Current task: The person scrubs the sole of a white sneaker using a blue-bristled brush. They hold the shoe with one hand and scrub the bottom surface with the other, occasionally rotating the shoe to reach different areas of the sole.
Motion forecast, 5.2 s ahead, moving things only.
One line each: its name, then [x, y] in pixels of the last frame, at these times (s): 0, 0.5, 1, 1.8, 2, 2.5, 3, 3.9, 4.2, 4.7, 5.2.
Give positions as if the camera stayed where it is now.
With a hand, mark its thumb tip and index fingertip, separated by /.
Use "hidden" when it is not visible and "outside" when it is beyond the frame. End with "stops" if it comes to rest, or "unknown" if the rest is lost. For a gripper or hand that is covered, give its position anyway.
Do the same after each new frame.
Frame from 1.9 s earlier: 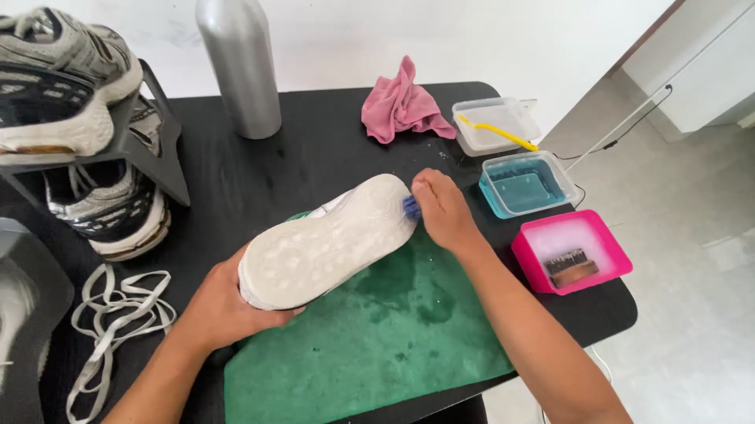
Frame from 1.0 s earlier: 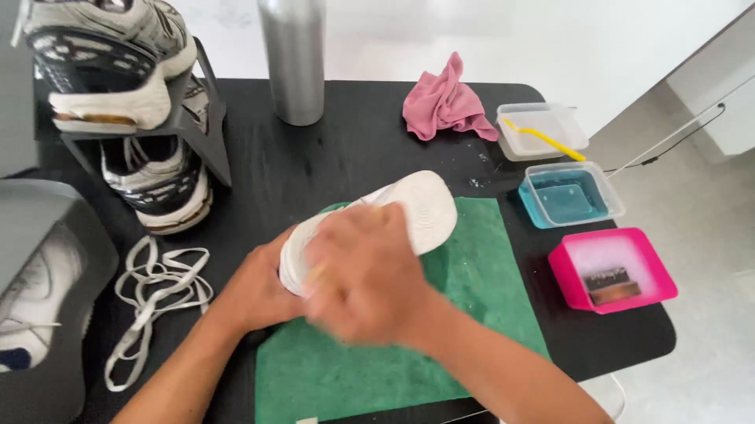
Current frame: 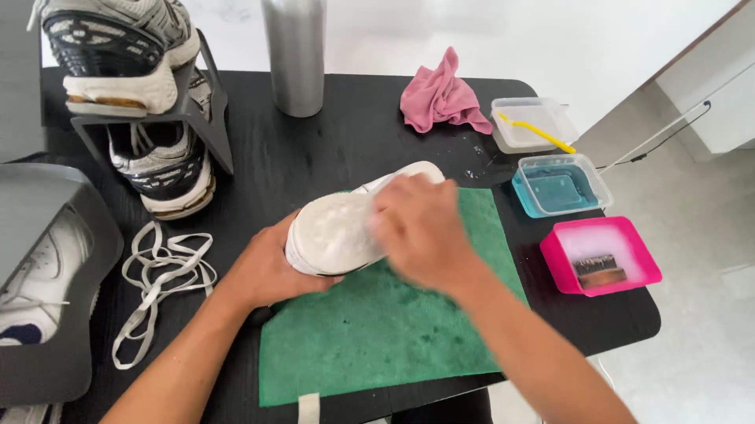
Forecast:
white sneaker: [360, 224] [359, 222] [354, 224] [385, 210] [362, 224] [366, 222] [365, 225] [366, 223] [367, 223] [370, 222] [375, 218]
wooden brush with blue bristles: [387, 226] [394, 223] [367, 195] [319, 223] [387, 186] [416, 174] [425, 171] [431, 176] [422, 188] [438, 173] [451, 176]
left hand: [339, 277]/[328, 215] [341, 280]/[328, 214] [340, 278]/[327, 219] [337, 280]/[328, 219] [336, 283]/[326, 211] [331, 286]/[328, 212] [327, 291]/[320, 216] [327, 290]/[326, 217] [333, 287]/[328, 214] [334, 287]/[328, 215] [341, 282]/[327, 203]
right hand: [375, 217]/[380, 222] [386, 217]/[387, 217] [357, 177]/[365, 180] [300, 224]/[323, 217] [381, 176]/[392, 187] [418, 158]/[412, 160] [427, 154]/[422, 158] [436, 163]/[431, 167] [429, 169]/[427, 176] [439, 166]/[448, 160] [451, 165]/[460, 147]

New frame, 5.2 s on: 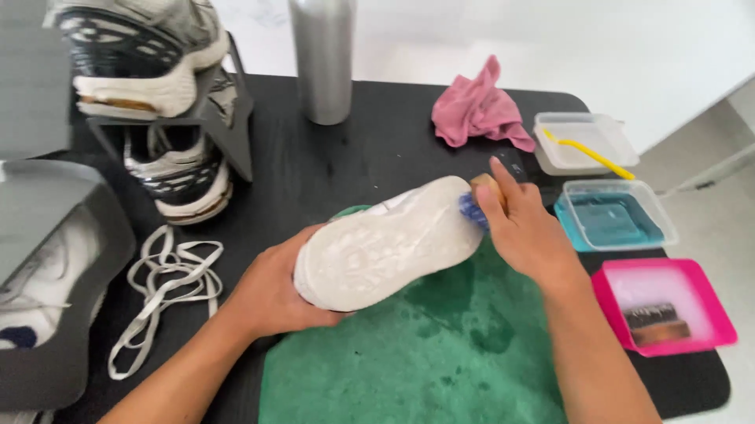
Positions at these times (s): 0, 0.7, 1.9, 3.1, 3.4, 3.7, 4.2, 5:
wooden brush with blue bristles: [481, 200] [452, 222] [451, 221] [413, 261] [469, 186] [418, 251] [431, 233] [459, 215]
right hand: [482, 188]/[494, 167] [437, 227]/[444, 204] [437, 226]/[442, 212] [391, 276]/[403, 250] [462, 183]/[467, 181] [395, 264]/[410, 240] [413, 241]/[423, 223] [454, 216]/[454, 200]

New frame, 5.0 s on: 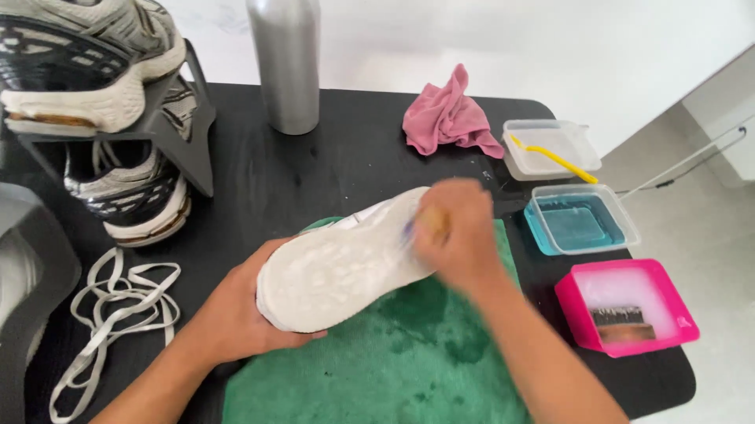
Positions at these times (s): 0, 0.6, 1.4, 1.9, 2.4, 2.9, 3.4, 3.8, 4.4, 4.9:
wooden brush with blue bristles: [429, 225] [443, 194] [406, 260] [409, 252] [386, 263] [440, 252] [410, 265] [428, 259] [404, 263] [401, 237]
left hand: [319, 342]/[310, 242] [316, 340]/[305, 245] [315, 338]/[298, 254] [311, 328]/[295, 243] [311, 326]/[293, 245] [319, 318]/[292, 231] [314, 318]/[292, 235] [318, 319]/[287, 238] [322, 321]/[304, 234] [316, 324]/[300, 251]
right hand: [424, 226]/[423, 210] [440, 193]/[439, 189] [393, 276]/[397, 251] [397, 260]/[402, 244] [369, 274]/[378, 252] [424, 257]/[438, 242] [389, 273]/[404, 254] [413, 261]/[425, 249] [391, 263]/[401, 250] [395, 231]/[398, 221]

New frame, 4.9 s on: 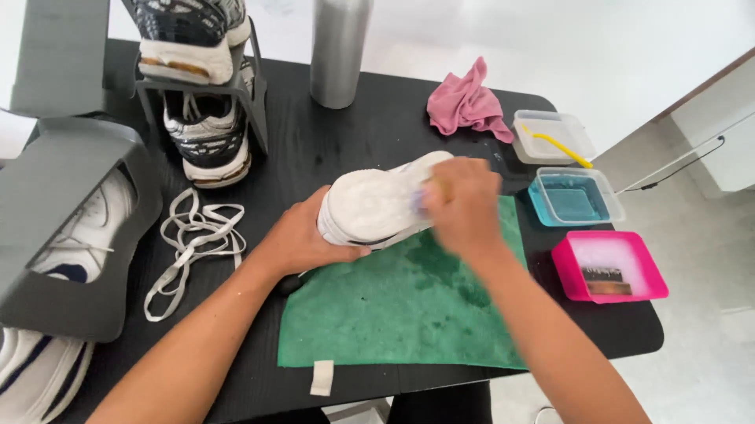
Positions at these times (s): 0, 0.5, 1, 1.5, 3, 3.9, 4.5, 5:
wooden brush with blue bristles: [433, 194] [364, 184] [378, 176] [366, 227] [412, 172] [463, 168] [469, 185] [437, 188]
right hand: [429, 189]/[432, 181] [345, 182]/[351, 173] [369, 168]/[370, 162] [343, 237]/[353, 211] [402, 166]/[406, 169] [468, 147]/[465, 159] [478, 164]/[471, 179] [433, 178]/[435, 181]

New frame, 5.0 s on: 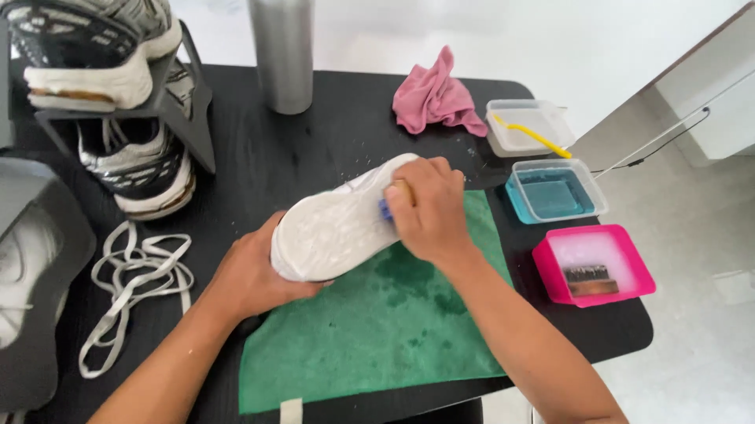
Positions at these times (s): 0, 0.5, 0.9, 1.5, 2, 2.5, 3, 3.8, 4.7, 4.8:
wooden brush with blue bristles: [398, 199] [404, 191] [390, 184] [280, 225] [420, 190] [483, 175] [454, 176] [439, 186] [432, 188] [430, 186]
left hand: [325, 283]/[304, 220] [325, 288]/[307, 219] [322, 284]/[300, 218] [320, 287]/[300, 230] [326, 291]/[306, 217] [312, 285]/[286, 211] [354, 306]/[290, 208] [274, 217]/[299, 199] [308, 286]/[302, 190] [315, 279]/[301, 189]
right hand: [391, 188]/[395, 191] [401, 174]/[407, 177] [380, 177]/[390, 178] [261, 230]/[282, 216] [418, 171]/[418, 180] [513, 164]/[487, 162] [478, 152]/[461, 160] [428, 180]/[440, 163] stops

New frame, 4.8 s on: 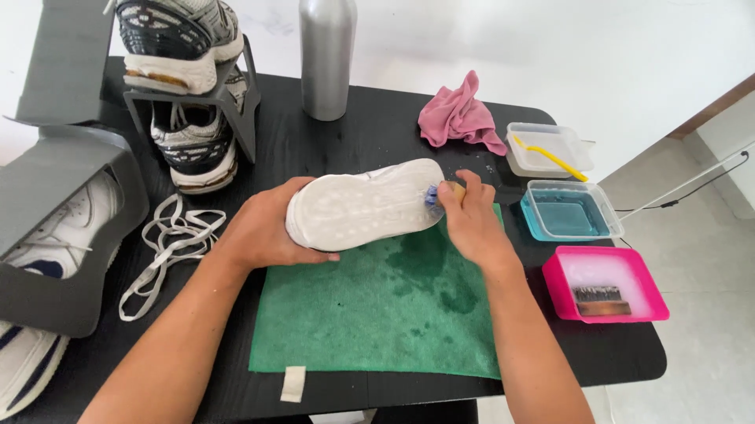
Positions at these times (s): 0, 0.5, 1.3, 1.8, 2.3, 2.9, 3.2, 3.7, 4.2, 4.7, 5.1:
white sneaker: [366, 206] [361, 200] [364, 200] [363, 200] [362, 200] [362, 199] [356, 202] [355, 196] [358, 197] [361, 197] [342, 203]
wooden brush with blue bristles: [444, 193] [416, 209] [426, 207] [413, 208] [422, 203] [328, 231] [297, 196] [302, 180] [308, 188] [320, 186] [356, 161]
left hand: [328, 262]/[326, 182] [336, 249]/[322, 185] [339, 251]/[325, 189] [339, 250]/[326, 189] [341, 251]/[325, 190] [330, 250]/[322, 181] [329, 251]/[323, 182] [335, 250]/[322, 189] [337, 249]/[325, 188] [334, 250]/[325, 202] [334, 250]/[325, 189]
right hand: [441, 186]/[458, 177] [405, 211]/[423, 195] [415, 207]/[431, 198] [400, 212]/[419, 200] [402, 212]/[433, 181] [313, 288]/[322, 204] [291, 255]/[275, 183] [300, 243]/[313, 159] [309, 247]/[297, 168] [322, 238]/[316, 144] [351, 223]/[355, 105]

